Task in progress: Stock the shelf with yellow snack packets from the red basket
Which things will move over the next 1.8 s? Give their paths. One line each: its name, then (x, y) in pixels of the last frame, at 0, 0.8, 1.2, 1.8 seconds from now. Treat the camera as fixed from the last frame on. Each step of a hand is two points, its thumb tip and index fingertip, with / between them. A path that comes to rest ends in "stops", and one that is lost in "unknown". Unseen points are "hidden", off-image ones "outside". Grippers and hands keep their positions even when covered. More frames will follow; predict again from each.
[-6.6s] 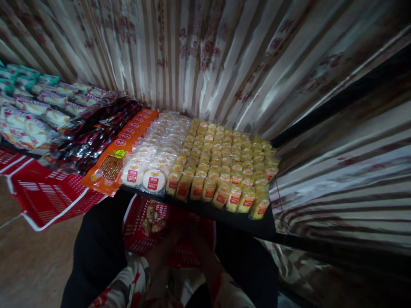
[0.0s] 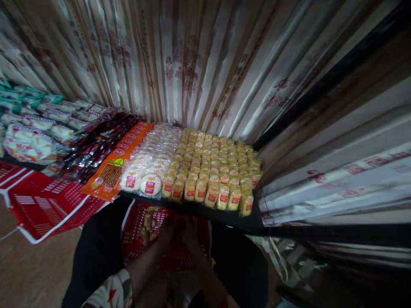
yellow snack packet: hidden (212, 235) (259, 208) (272, 188)
left hand: (180, 220)/(182, 219) (209, 235)/(209, 227) (256, 207)/(253, 198) (270, 185)/(269, 179)
right hand: (180, 220)/(178, 217) (211, 240)/(213, 223) (257, 224)/(269, 208) (278, 201)/(272, 190)

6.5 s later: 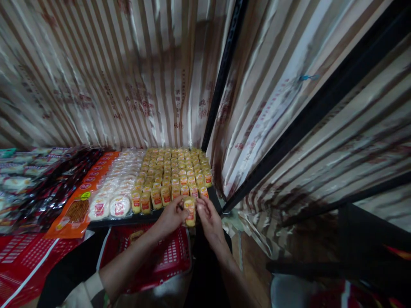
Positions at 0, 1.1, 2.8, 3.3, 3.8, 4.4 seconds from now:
yellow snack packet: (190, 211) (209, 180) stops
left hand: (189, 210)/(190, 200) (209, 180)/(210, 176) unknown
right hand: (200, 206)/(201, 194) (210, 194)/(212, 186) (157, 240)/(157, 234) (154, 237)/(154, 234) (159, 251)/(156, 237) (166, 241)/(164, 240)

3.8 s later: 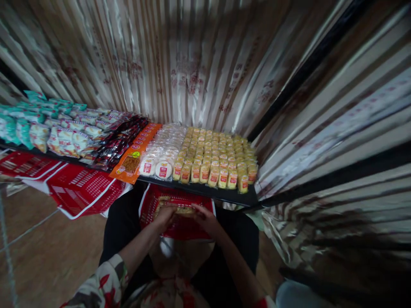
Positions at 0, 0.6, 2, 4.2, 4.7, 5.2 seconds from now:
yellow snack packet: (184, 210) (193, 214) (262, 177) (253, 181) stops
left hand: (178, 208)/(179, 207) (186, 209)/(188, 217) (268, 178)/(272, 171) unknown
right hand: (193, 217)/(190, 206) (203, 211)/(199, 210) (250, 194)/(262, 184) unknown

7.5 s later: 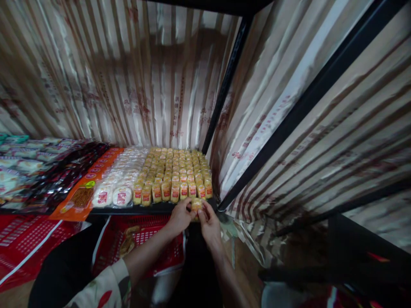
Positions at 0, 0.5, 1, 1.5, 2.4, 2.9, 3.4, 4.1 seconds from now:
yellow snack packet: (196, 207) (207, 194) (212, 193) (210, 194) (208, 190) stops
left hand: (195, 212)/(195, 202) (205, 198)/(205, 192) (209, 196)/(210, 190) (199, 203)/(203, 196) (202, 208)/(209, 200) (201, 209)/(206, 199) (200, 209)/(204, 201) (202, 204)/(205, 195)
right hand: (199, 210)/(200, 200) (209, 211)/(212, 199) unknown

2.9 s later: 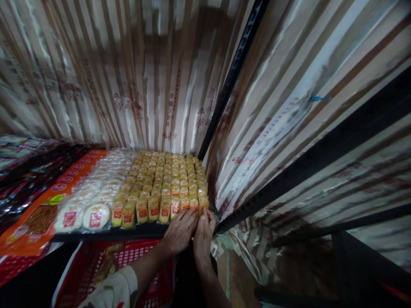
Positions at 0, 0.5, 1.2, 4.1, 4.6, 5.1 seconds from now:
yellow snack packet: hidden hidden hidden hidden (123, 266) (117, 275)
left hand: (195, 231)/(201, 219) (193, 231)/(199, 219) (196, 225)/(200, 212) (106, 264)/(107, 260) (117, 276)/(127, 267) (114, 286)/(121, 264)

